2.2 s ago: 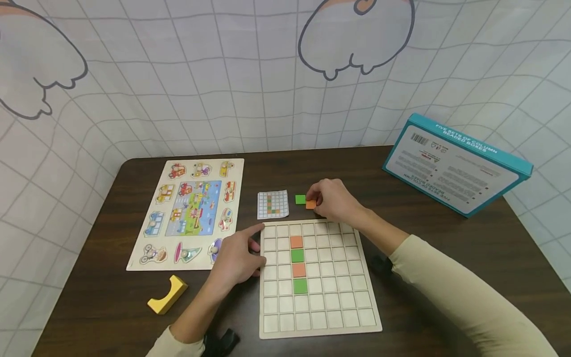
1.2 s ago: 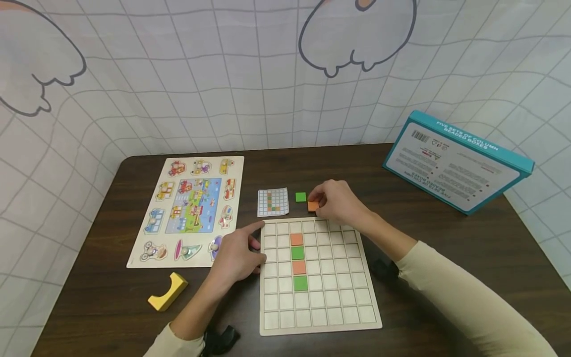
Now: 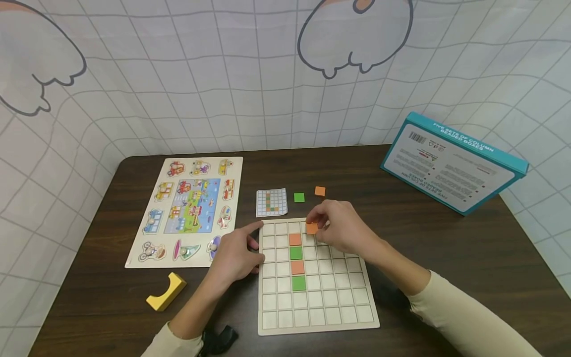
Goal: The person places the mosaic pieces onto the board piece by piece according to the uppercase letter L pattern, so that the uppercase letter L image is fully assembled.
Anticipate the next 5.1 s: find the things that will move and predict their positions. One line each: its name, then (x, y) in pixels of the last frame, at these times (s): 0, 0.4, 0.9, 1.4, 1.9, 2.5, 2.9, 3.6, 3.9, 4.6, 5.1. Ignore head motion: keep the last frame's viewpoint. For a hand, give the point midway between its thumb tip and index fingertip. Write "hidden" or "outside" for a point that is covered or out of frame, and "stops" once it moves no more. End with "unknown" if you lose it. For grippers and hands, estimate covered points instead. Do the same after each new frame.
orange square mosaic tile: (311, 228) (310, 243) (304, 262) (302, 282) (300, 293) (300, 300) stops
right hand: (311, 229) (310, 242) (307, 260) (304, 279) (302, 289) (301, 296) (302, 295) (302, 286) (304, 272) (306, 215) (297, 198)

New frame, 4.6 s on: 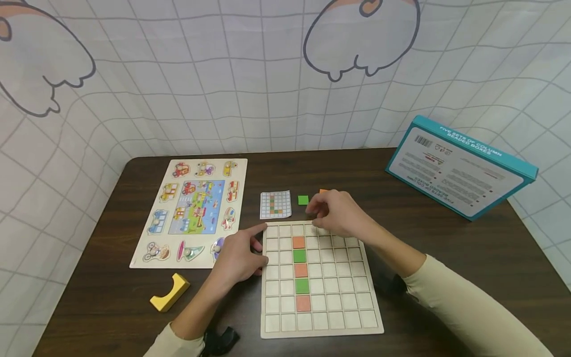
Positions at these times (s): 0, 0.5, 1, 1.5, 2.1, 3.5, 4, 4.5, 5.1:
green square mosaic tile: (303, 200) (303, 199) (303, 200) (303, 200) (304, 202) (313, 224) (313, 241) (316, 256) (318, 272)
right hand: (310, 218) (301, 201) (301, 200) (301, 201) (302, 203) (310, 225) (312, 240) (315, 255) (318, 272)

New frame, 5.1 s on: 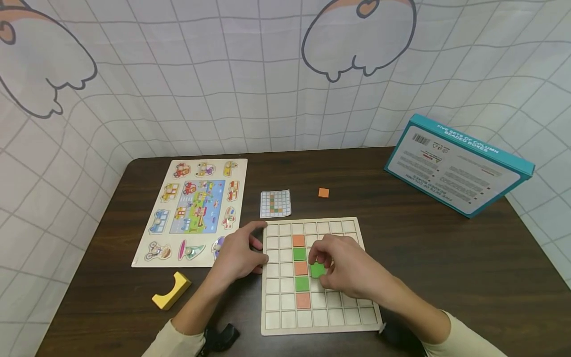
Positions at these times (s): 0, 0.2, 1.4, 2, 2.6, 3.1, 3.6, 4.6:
green square mosaic tile: (318, 270) (319, 275) (320, 296) stops
right hand: (317, 269) (318, 274) (323, 293) (321, 294) (319, 294) (318, 286) (321, 242) (322, 193)

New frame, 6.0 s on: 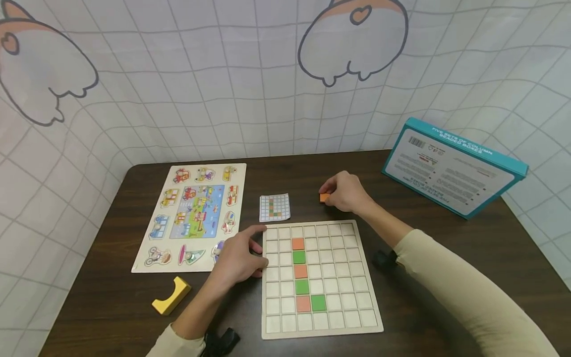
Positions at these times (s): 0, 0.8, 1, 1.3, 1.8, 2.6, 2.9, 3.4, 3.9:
orange square mosaic tile: (325, 197) (327, 212) (328, 219) (330, 231) (330, 252) (331, 275) (331, 287) (332, 297) hidden
right hand: (322, 197) (325, 212) (327, 219) (328, 230) (331, 250) (332, 273) (332, 286) (334, 294) unknown

